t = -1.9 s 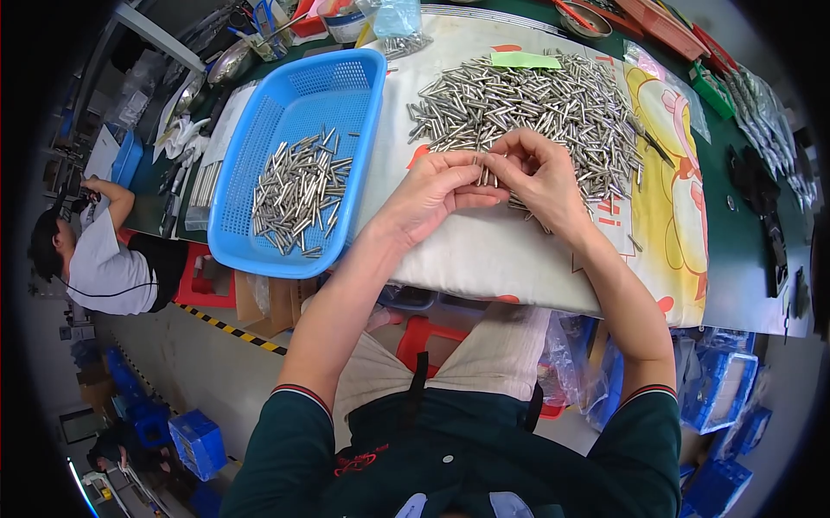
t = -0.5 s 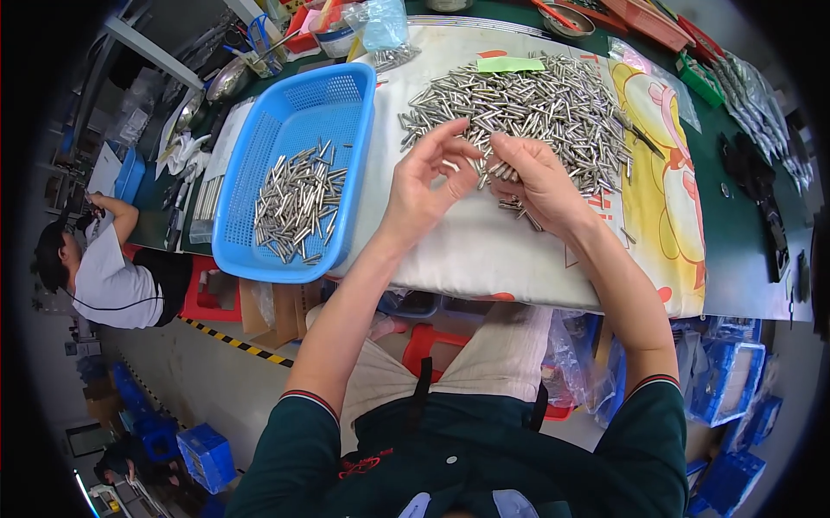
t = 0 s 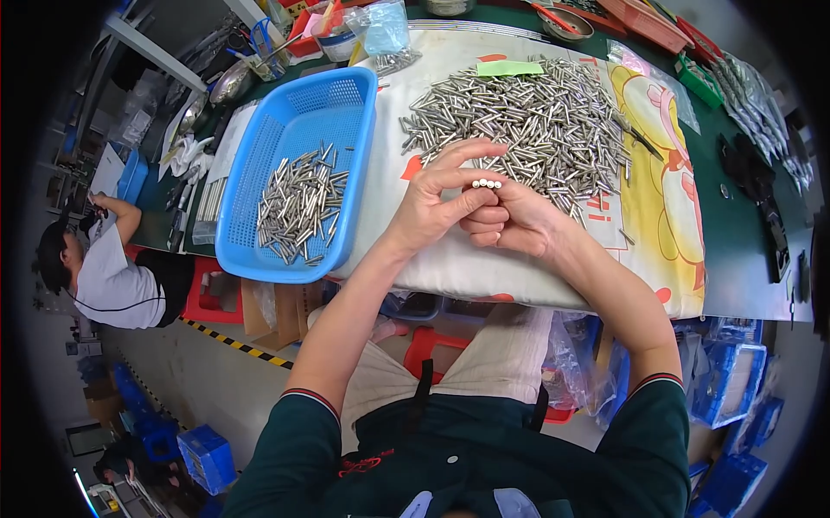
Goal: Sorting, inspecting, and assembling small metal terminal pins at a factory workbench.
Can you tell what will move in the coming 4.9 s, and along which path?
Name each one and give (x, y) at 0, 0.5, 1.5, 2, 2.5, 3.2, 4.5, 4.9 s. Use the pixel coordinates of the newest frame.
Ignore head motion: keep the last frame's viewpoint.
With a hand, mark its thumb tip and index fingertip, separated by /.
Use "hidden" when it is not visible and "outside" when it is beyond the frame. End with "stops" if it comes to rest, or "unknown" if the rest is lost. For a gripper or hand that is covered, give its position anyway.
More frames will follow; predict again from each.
small bunch of metal pins: (486, 184) (485, 183) (472, 162) (467, 186) (294, 186) hidden hidden hidden
small bunch of metal pins: hidden hidden hidden hidden hidden (438, 178) (445, 149) (458, 135)
left hand: (489, 199)/(502, 183) (487, 198)/(499, 186) (467, 172)/(477, 169) (466, 196)/(473, 190) (290, 196)/(286, 182) (426, 186)/(424, 177) (433, 159)/(430, 152) (447, 139)/(447, 133)
right hand: (463, 183)/(491, 199) (462, 172)/(491, 200) (479, 174)/(470, 159) (507, 162)/(496, 157) (488, 165)/(484, 162) (450, 171)/(452, 165) (456, 152)/(459, 146) (463, 145)/(464, 135)

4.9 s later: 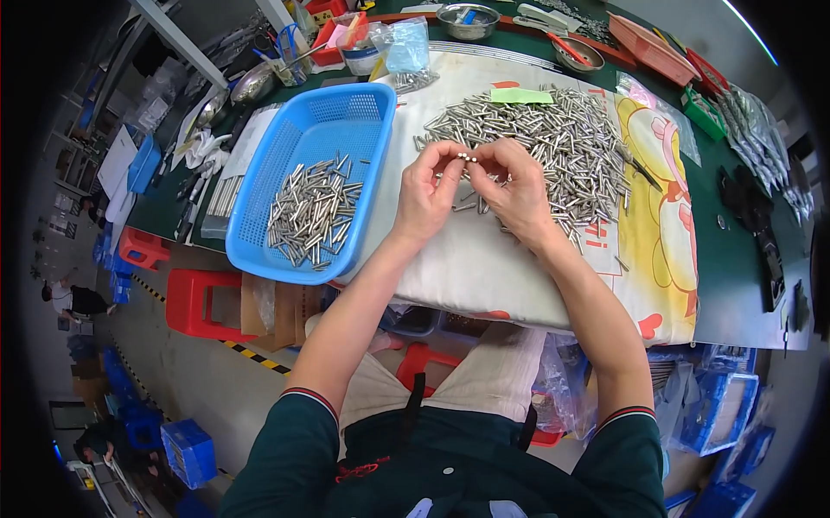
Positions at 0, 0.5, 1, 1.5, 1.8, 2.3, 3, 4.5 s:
small bunch of metal pins: (467, 158) (466, 164) (468, 163) (465, 166) (468, 167) (464, 164) (465, 165) (484, 163)
left hand: (456, 161)/(456, 155) (455, 168)/(456, 163) (461, 173)/(464, 159) (458, 176)/(456, 154) (454, 176)/(457, 155) (454, 172)/(460, 154) (453, 172)/(461, 152) (480, 174)/(485, 171)

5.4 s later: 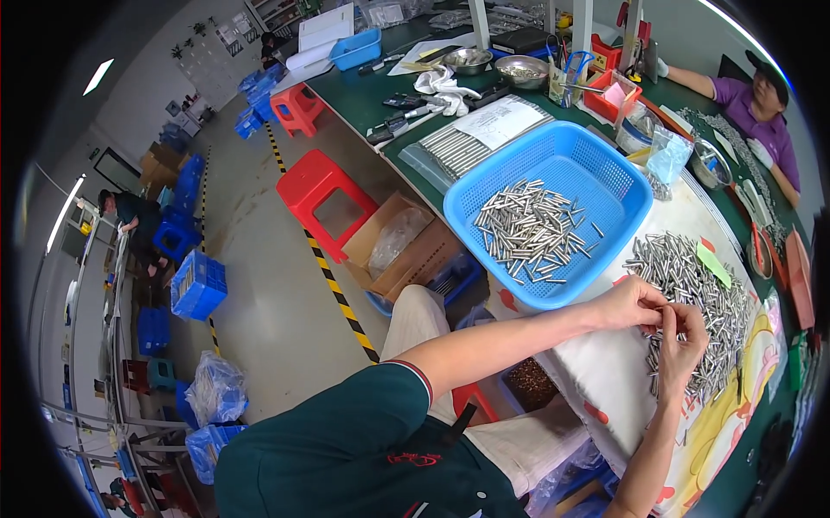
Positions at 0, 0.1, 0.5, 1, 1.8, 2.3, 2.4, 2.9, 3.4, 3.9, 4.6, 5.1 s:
small bunch of metal pins: (667, 306) (667, 305) (667, 306) (667, 314) (658, 326) (658, 293) (656, 286) (657, 296) (656, 296) (656, 297) (657, 301) (647, 316)
left hand: (661, 321)/(666, 321) (661, 321)/(668, 321) (662, 321)/(666, 329) (659, 331)/(663, 336) (653, 332)/(669, 329) (654, 299)/(662, 296) (653, 293)/(661, 290) (653, 298)/(660, 296) (652, 301)/(661, 298) (653, 300)/(661, 298) (654, 298)/(659, 303) (649, 305)/(652, 317)
right hand: (668, 310)/(667, 310) (669, 309)/(668, 309) (667, 310)/(668, 315) (669, 316)/(670, 322) (659, 309)/(651, 312) (661, 307)/(651, 305) (661, 309)/(658, 303) (660, 308)/(660, 303) (662, 308)/(660, 302) (659, 308)/(659, 300) (663, 309)/(662, 303) (683, 308)/(684, 305)

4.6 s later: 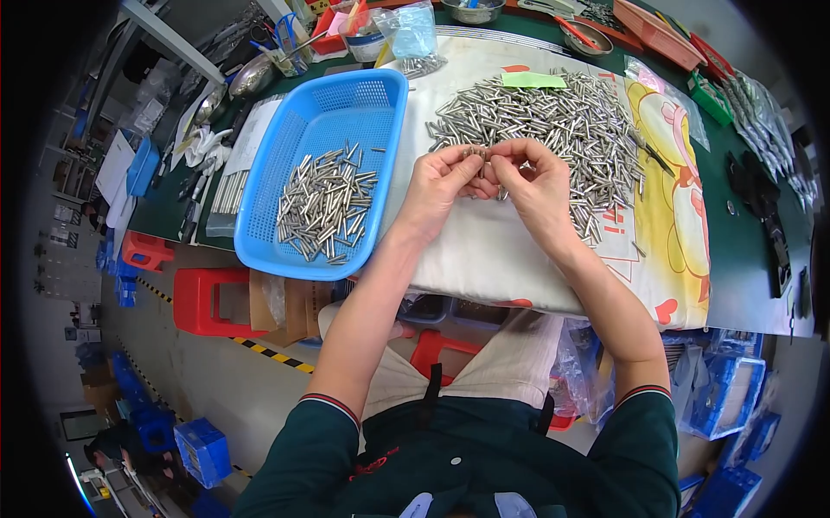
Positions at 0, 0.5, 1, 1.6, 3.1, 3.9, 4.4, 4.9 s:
small bunch of metal pins: (481, 157) (480, 179) (300, 169) hidden hidden hidden hidden hidden
left hand: (475, 158)/(488, 157) (471, 170)/(487, 175) (298, 173)/(293, 165) (455, 191)/(454, 186) (447, 166)/(446, 161) (468, 165)/(472, 155) stops
right hand: (492, 159)/(489, 154) (515, 141)/(514, 137) (486, 167)/(485, 160) (483, 188)/(489, 189) (483, 191)/(486, 188) (482, 169)/(482, 160) stops

